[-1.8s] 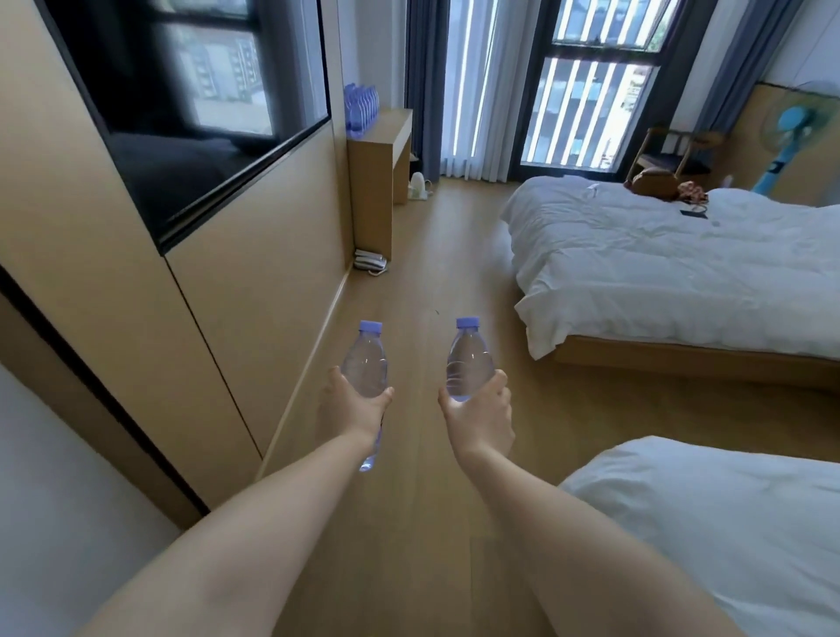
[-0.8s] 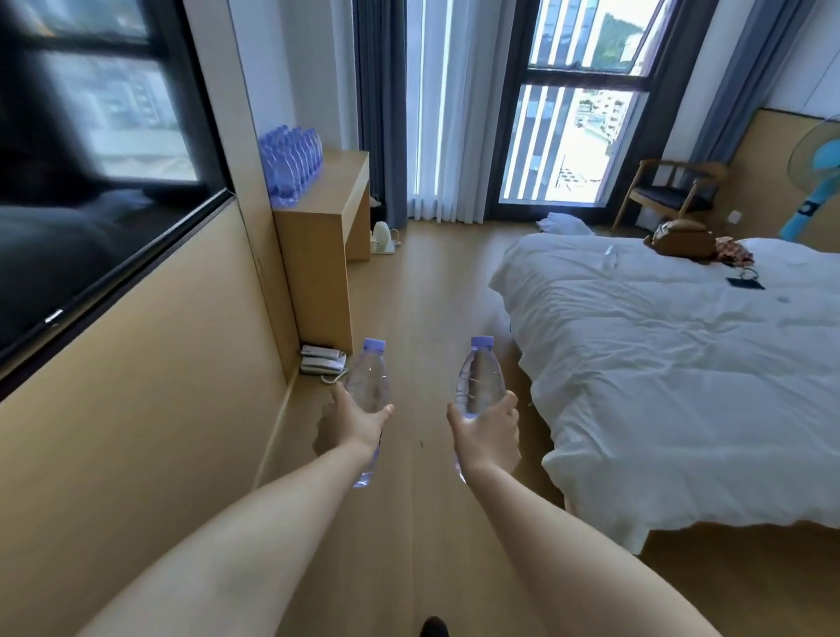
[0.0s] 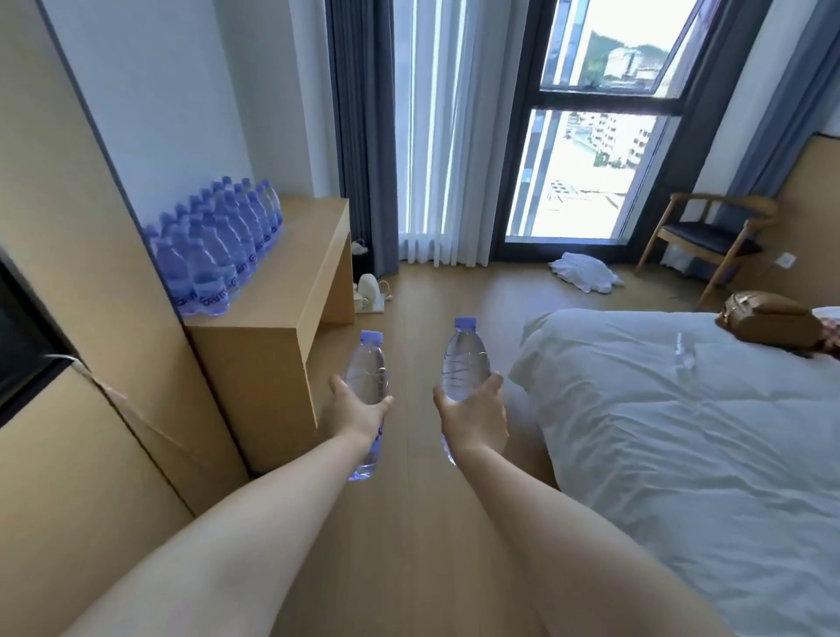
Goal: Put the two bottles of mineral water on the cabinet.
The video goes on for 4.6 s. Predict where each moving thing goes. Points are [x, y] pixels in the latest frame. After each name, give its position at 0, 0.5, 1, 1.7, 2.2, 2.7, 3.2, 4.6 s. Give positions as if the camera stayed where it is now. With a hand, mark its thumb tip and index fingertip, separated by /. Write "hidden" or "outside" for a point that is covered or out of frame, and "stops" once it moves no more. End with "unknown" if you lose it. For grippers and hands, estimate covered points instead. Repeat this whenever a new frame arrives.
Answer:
clear water bottle with blue cap: [365, 402] [390, 296] [364, 248] [316, 216] [298, 199] [269, 199] [251, 199] [241, 200]
clear water bottle with blue cap: [465, 389] [442, 287] [399, 243] [341, 208] [307, 194] [280, 196] [255, 190] [249, 193]
left hand: [391, 393]/[347, 386] [406, 291]/[376, 288] [375, 240]/[350, 242] [326, 209]/[304, 212] [305, 191]/[291, 200] [277, 198]/[265, 200] [256, 200]/[249, 200] [253, 204]/[254, 204]
right hand: [440, 383]/[484, 376] [427, 282]/[449, 280] [388, 239]/[402, 240] [332, 206]/[343, 204] [302, 190]/[306, 194] [278, 196]/[276, 193] [255, 188]/[253, 189] [260, 194]/[259, 195]

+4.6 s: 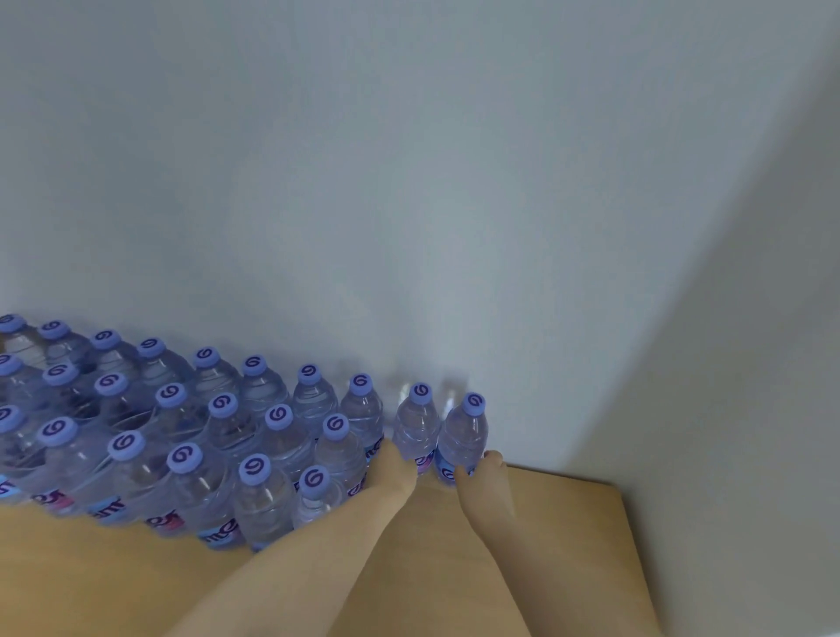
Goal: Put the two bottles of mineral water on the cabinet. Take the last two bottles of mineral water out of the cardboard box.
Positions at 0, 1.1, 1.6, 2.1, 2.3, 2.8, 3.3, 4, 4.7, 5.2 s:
left hand: [406, 460]/[406, 461] outside outside outside unknown
right hand: [462, 467]/[474, 467] outside/[208, 619] outside outside outside outside outside outside outside outside

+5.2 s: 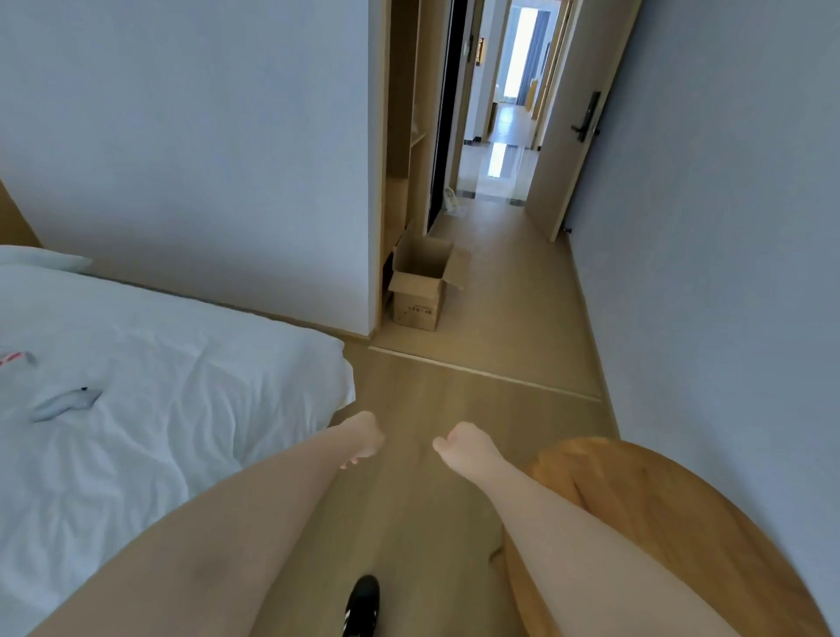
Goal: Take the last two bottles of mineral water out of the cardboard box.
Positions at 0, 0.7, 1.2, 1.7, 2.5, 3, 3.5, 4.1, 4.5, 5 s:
left hand: [366, 450]/[369, 454] [425, 273]/[422, 282] [458, 211]/[457, 216] [474, 185]/[476, 187] [447, 172]/[447, 174] [434, 196]/[437, 194] [421, 238]/[423, 238] [410, 291]/[406, 295] [412, 303]/[398, 304] [419, 301]/[415, 308]
right hand: [439, 441]/[454, 450] [465, 281]/[472, 283] [486, 218]/[488, 226] [493, 189]/[496, 197] [466, 179]/[473, 173] [448, 196]/[452, 198] [429, 235]/[429, 240] [418, 286]/[419, 287] [421, 293]/[421, 296] [421, 293]/[421, 296]

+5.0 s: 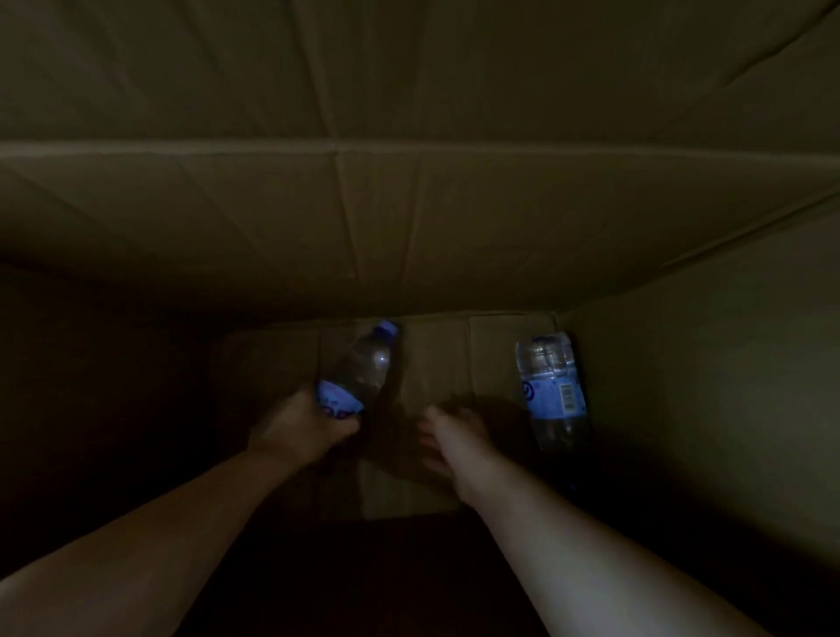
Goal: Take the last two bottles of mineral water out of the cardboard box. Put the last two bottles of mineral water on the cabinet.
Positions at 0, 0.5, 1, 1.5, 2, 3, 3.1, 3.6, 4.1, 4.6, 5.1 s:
clear water bottle with blue cap: [348, 387] [330, 445] [295, 456] [308, 442] [330, 432] hidden hidden hidden hidden hidden hidden
clear water bottle with blue cap: [554, 405] [554, 401] [455, 407] [373, 403] [385, 399] hidden hidden hidden hidden hidden hidden
left hand: [358, 418]/[335, 401] [342, 467]/[336, 459] [311, 471]/[301, 474] [330, 453]/[318, 459] [363, 434]/[354, 428] unknown
right hand: [419, 408]/[420, 411] [565, 444]/[510, 407] [418, 392]/[468, 368] [358, 432]/[377, 434] [350, 405]/[403, 394] unknown

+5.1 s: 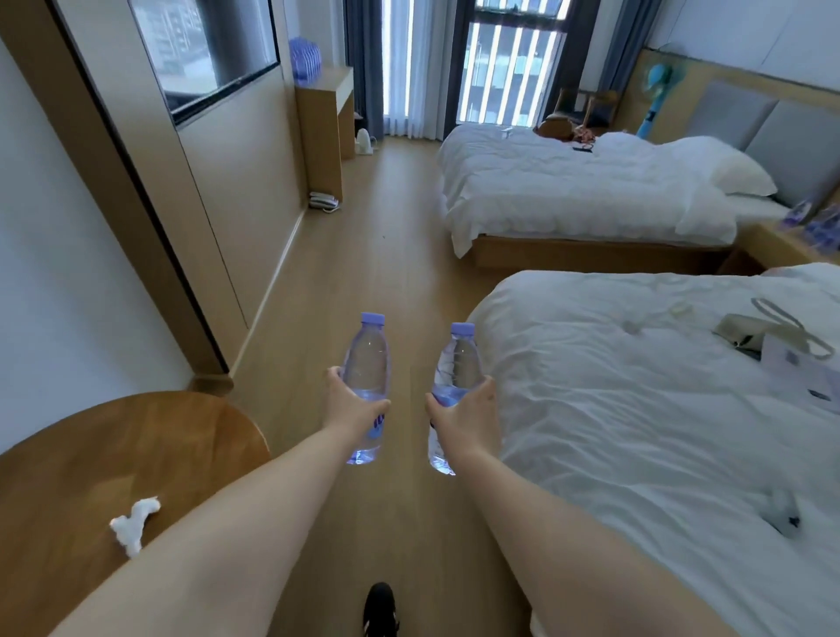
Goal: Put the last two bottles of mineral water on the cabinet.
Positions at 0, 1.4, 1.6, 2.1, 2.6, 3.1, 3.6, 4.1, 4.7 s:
clear water bottle with blue cap: [365, 389] [377, 128] [377, 122] [380, 104] [369, 85] [379, 81] [380, 70] [368, 62] [347, 59]
clear water bottle with blue cap: [454, 398] [416, 125] [412, 120] [410, 108] [400, 96] [400, 86] [397, 72] [384, 63] [356, 55]
left hand: [387, 401]/[350, 371] [388, 130]/[370, 123] [386, 124]/[370, 117] [388, 106]/[375, 100] [376, 86]/[364, 81] [385, 82]/[376, 81] [386, 71]/[378, 70] [372, 62]/[365, 62] [352, 58]/[344, 60]
right hand: [428, 391]/[471, 381] [406, 121]/[424, 123] [402, 116]/[420, 117] [403, 104]/[417, 106] [395, 93]/[407, 95] [395, 81]/[404, 84] [393, 69]/[399, 71] [380, 61]/[385, 61] [353, 53]/[355, 54]

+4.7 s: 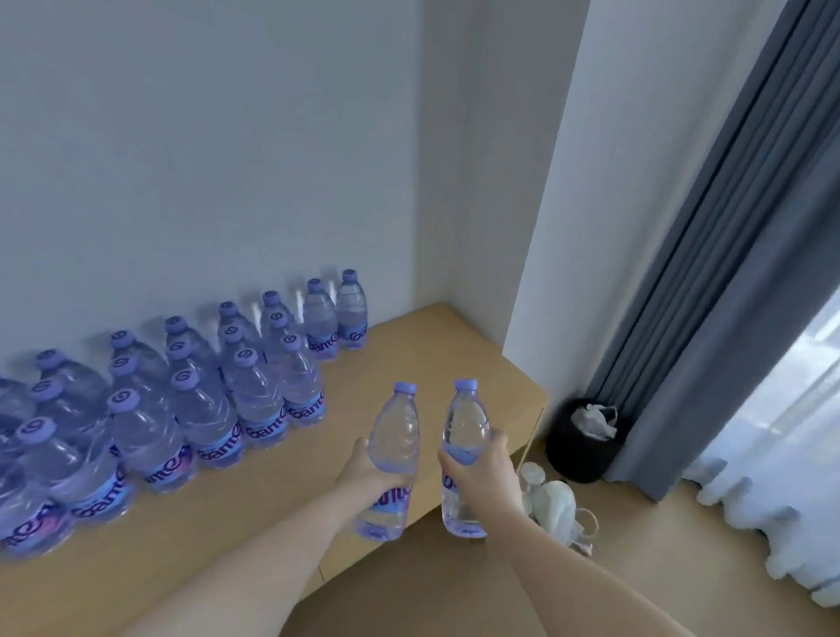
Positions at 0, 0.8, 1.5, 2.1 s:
clear water bottle with blue cap: [390, 462] [359, 359] [338, 337] [334, 338]
clear water bottle with blue cap: [465, 458] [393, 356] [368, 326] [364, 325]
left hand: [415, 477]/[388, 451] [379, 352]/[363, 346] [350, 341]/[331, 326] [347, 343]/[333, 341]
right hand: [443, 453]/[474, 443] [377, 356]/[391, 341] [367, 335]/[364, 314] [364, 338]/[361, 313]

